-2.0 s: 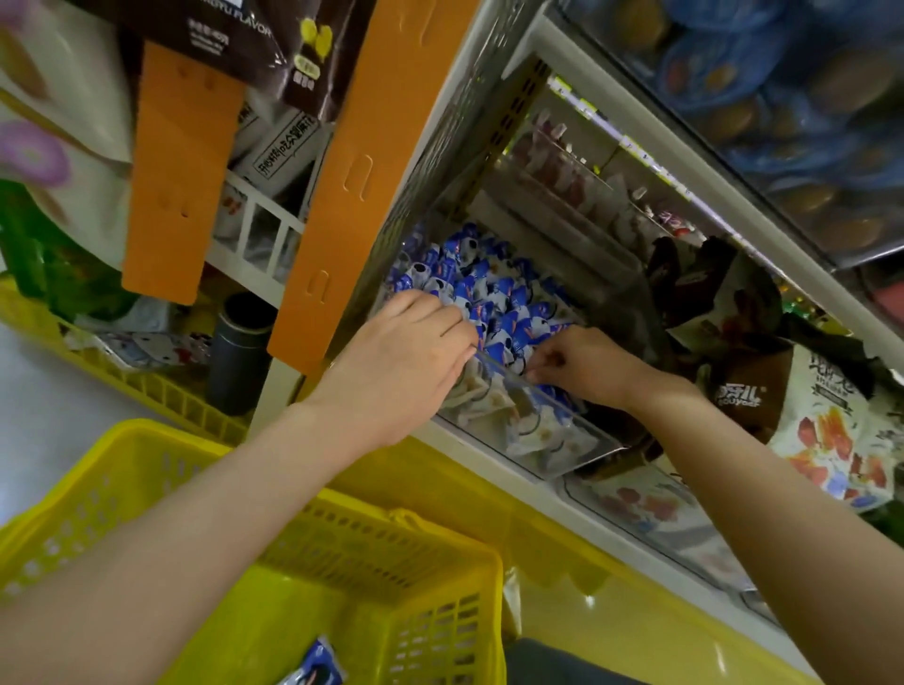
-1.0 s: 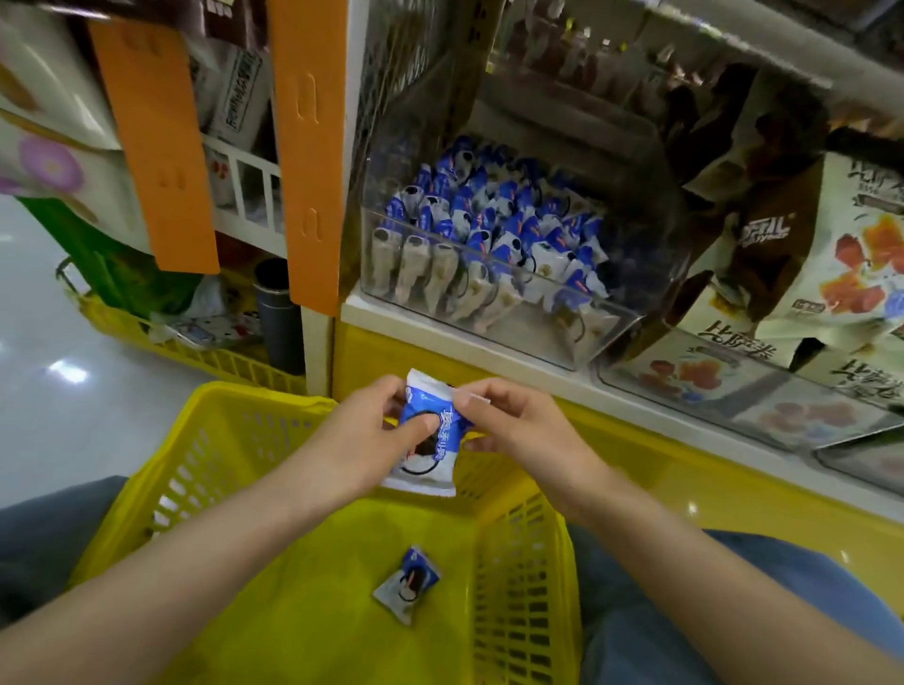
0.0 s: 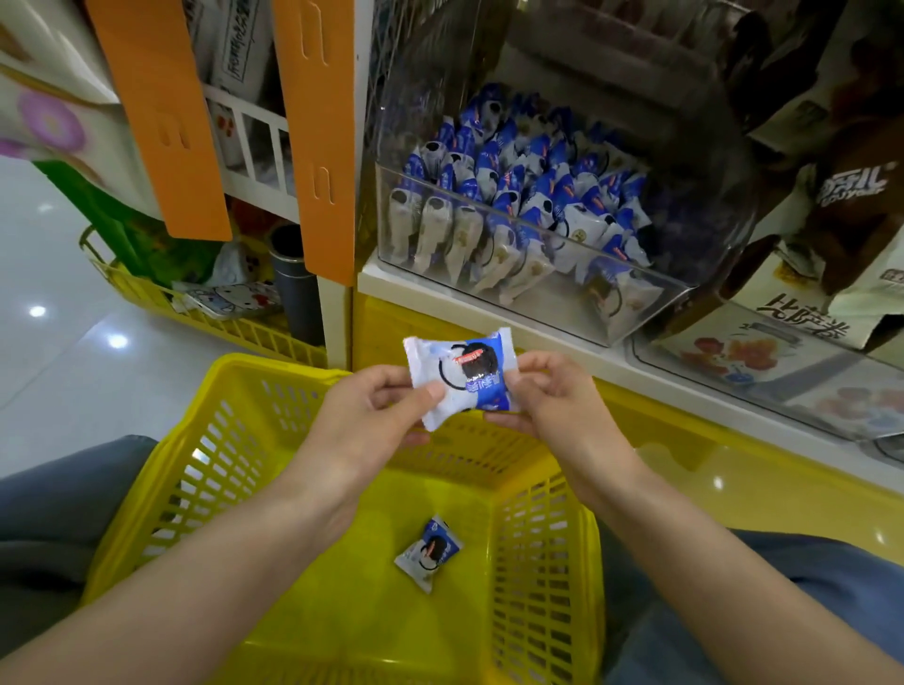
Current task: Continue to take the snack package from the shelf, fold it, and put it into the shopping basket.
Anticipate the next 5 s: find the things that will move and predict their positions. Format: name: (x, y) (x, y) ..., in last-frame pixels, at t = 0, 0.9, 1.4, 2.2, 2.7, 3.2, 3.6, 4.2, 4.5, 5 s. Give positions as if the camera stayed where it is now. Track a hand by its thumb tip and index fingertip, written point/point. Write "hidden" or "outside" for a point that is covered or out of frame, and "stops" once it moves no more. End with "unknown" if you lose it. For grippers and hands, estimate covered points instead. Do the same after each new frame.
blue and white cookie packet: (462, 376) (430, 430) (457, 366) (442, 398) (439, 396) (444, 398) (437, 402) (439, 383) (461, 373) (515, 305)
left hand: (442, 382)/(442, 373) (436, 391)/(440, 410) (401, 363)/(433, 395) (433, 390)/(451, 364) (433, 385)/(434, 345) (444, 413)/(429, 319) (427, 382)/(431, 348) (475, 406)/(472, 341) (465, 382)/(473, 358) (517, 339)/(518, 287)
right hand: (504, 366)/(500, 364) (432, 393)/(437, 401) (482, 357)/(480, 356) (448, 383)/(446, 357) (442, 396)/(452, 352) (438, 393)/(447, 378) (428, 405)/(443, 390) (459, 383)/(444, 352) (476, 364)/(484, 328) (531, 326)/(536, 298)

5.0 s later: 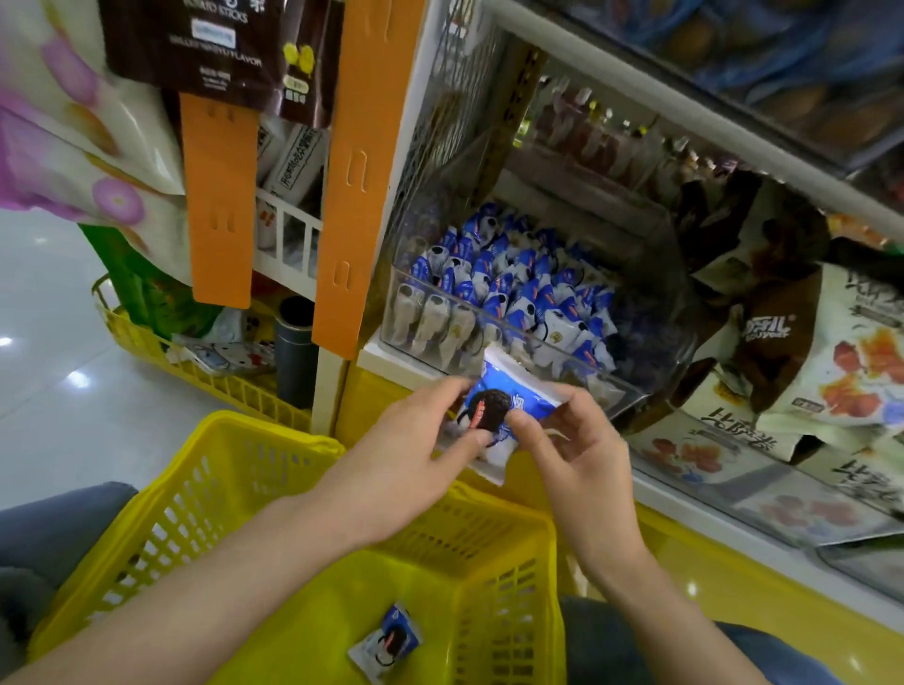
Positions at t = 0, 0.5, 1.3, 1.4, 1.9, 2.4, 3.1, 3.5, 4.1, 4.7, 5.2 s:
blue and white cookie packet: (500, 410) (546, 318) (555, 378) (550, 370) stops
blue and white cookie packet: hidden hidden hidden (586, 342) (574, 288) (472, 459) (443, 478) (457, 443) (440, 489) (444, 441) (417, 580)
left hand: (497, 427)/(501, 380) (495, 308)/(496, 312) (490, 319)/(489, 324) (491, 316)/(493, 319) (515, 314)/(525, 290) (491, 433)/(485, 432) (462, 420)/(457, 429) (435, 420)/(437, 407) (437, 423)/(436, 450) (414, 429)/(399, 415) (387, 453)/(391, 451)
right hand: (510, 418)/(515, 392) (561, 311)/(584, 310) (569, 344)/(575, 345) (567, 348)/(576, 337) (591, 265)/(601, 241) (496, 419)/(512, 393) (456, 436)/(467, 438) (461, 474)/(463, 445) (446, 440)/(448, 444) (483, 414)/(482, 422) (473, 466)/(462, 451)

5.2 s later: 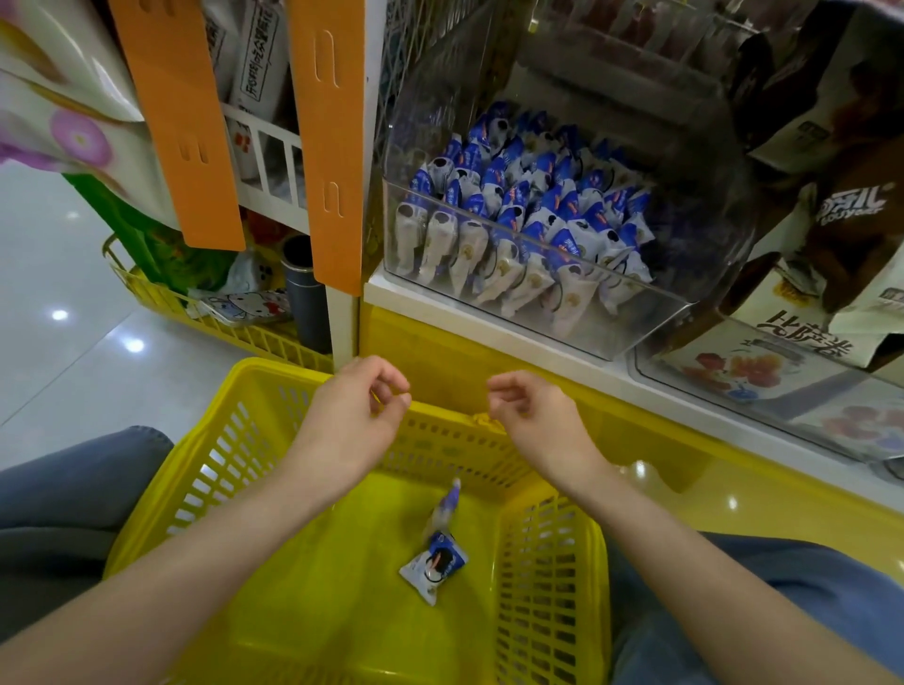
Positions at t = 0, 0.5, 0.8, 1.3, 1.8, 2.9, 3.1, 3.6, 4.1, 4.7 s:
blue and white cookie packet: (444, 510) (462, 541) (465, 541) (442, 513) (458, 466) (482, 378) (460, 397) (446, 470) (458, 415) (439, 384)
left hand: (403, 389)/(406, 386) (372, 391)/(369, 369) (375, 384)/(369, 384) (377, 393)/(374, 372) (458, 434)/(458, 433) (443, 390)/(444, 382) (408, 373)/(420, 380) (445, 398)/(447, 383) (430, 382)/(421, 376) (449, 382)/(448, 372)
right hand: (497, 396)/(485, 382) (473, 522)/(468, 498) (461, 543)/(490, 512) (428, 521)/(453, 514) (431, 483)/(451, 434) (519, 369)/(505, 375) (482, 417)/(480, 405) (445, 401)/(449, 413) (466, 374)/(472, 383) (461, 380)/(465, 362)

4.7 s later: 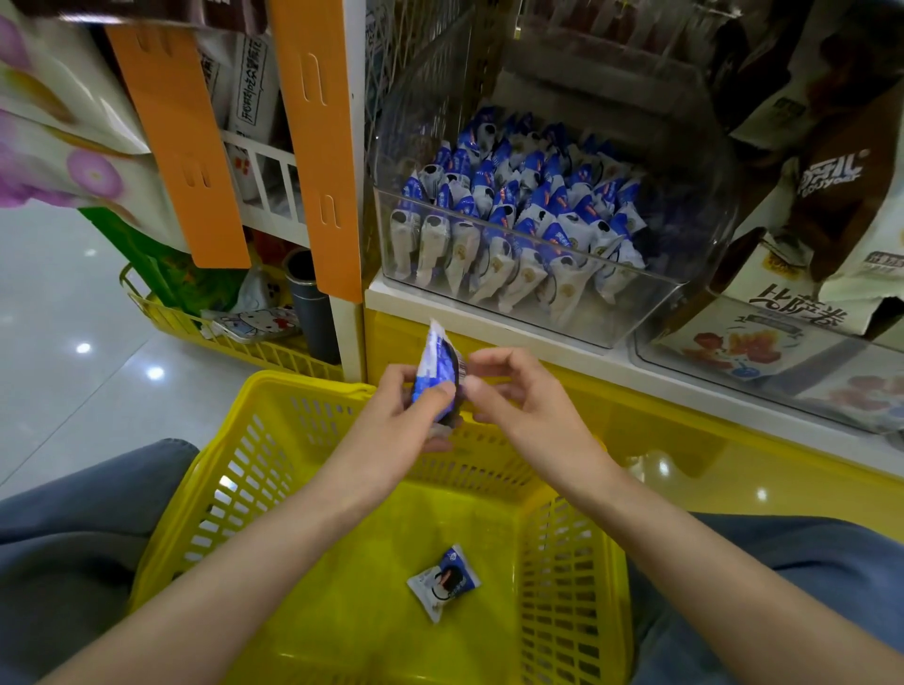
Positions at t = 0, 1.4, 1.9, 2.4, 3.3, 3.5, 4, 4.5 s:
blue and white cookie packet: (438, 379) (457, 400) (472, 372) (458, 402) (452, 404) (448, 403) (453, 405) (474, 373)
left hand: (450, 378)/(449, 368) (463, 410)/(460, 388) (445, 383)/(437, 372) (458, 400)/(454, 336) (436, 390)/(441, 345) (423, 377)/(440, 352) (462, 400)/(470, 366) (475, 372)/(491, 348)
right hand: (461, 375)/(464, 358) (451, 393)/(444, 395) (478, 362)/(460, 363) (450, 411)/(442, 370) (438, 404)/(442, 377) (436, 395)/(442, 372) (423, 448)/(466, 348) (483, 387)/(480, 361)

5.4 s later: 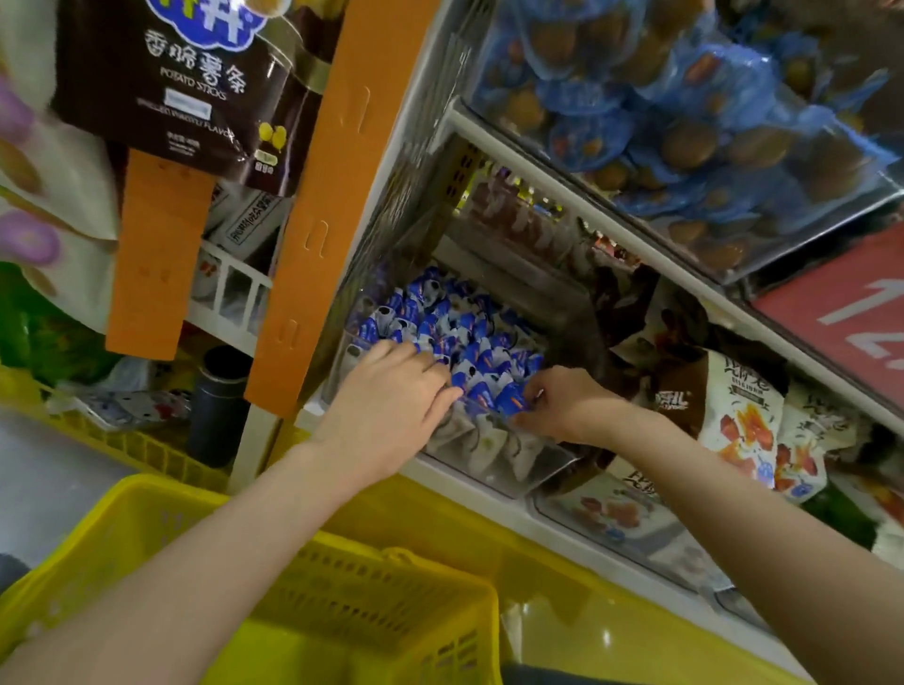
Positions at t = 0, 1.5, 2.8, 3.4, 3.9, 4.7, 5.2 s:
blue and white cookie packet: (384, 315) (443, 283) (389, 526) (378, 553) (391, 522) (383, 511) (378, 555)
left hand: (463, 383)/(446, 383) (422, 380)/(440, 344) (397, 472)/(392, 492) (373, 494)/(370, 520) (410, 496)/(395, 503) (392, 493)/(391, 506) (396, 495)/(402, 505)
right hand: (507, 415)/(521, 412) (474, 250)/(466, 249) (415, 478)/(414, 494) (394, 494)/(391, 508) (423, 483)/(419, 490) (389, 514)/(396, 467) (404, 504)/(405, 509)

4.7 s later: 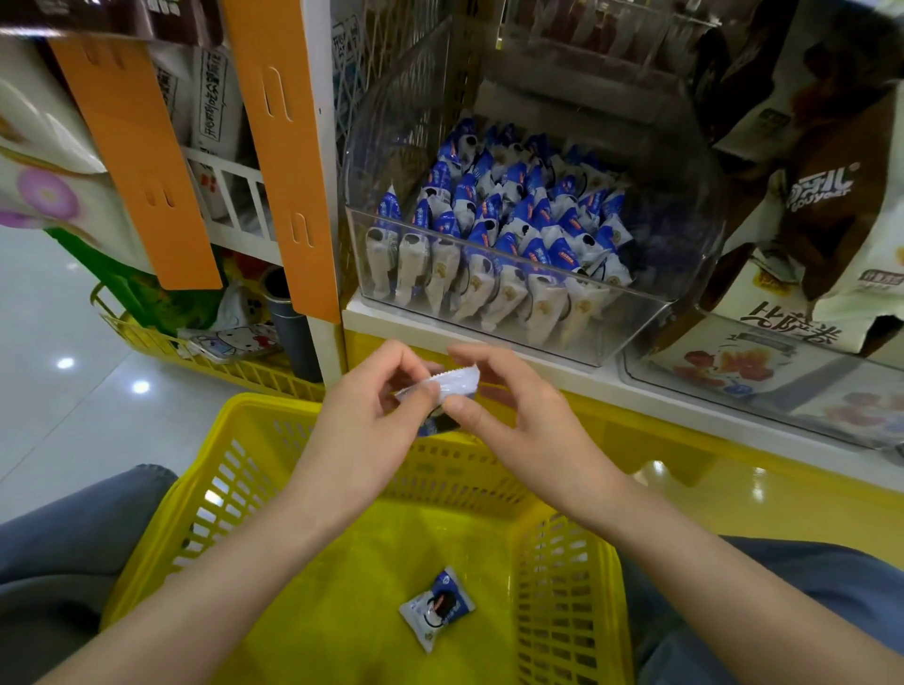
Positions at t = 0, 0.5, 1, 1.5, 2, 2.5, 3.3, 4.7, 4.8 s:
blue and white cookie packet: (439, 397) (442, 439) (453, 376) (447, 377) (458, 407) (451, 416) (454, 417) (467, 340) (486, 319)
left hand: (439, 377)/(435, 389) (445, 379)/(451, 388) (413, 360)/(443, 394) (427, 359)/(449, 356) (477, 424)/(466, 375) (478, 417)/(451, 394) (434, 391)/(439, 393) (453, 337)/(453, 321) (478, 318)/(473, 299)
right hand: (439, 399)/(442, 350) (452, 386)/(454, 391) (479, 372)/(477, 372) (485, 359)/(492, 333) (475, 383)/(480, 385) (461, 399)/(467, 397) (436, 417)/(447, 372) (467, 369)/(474, 331) (484, 350)/(497, 307)

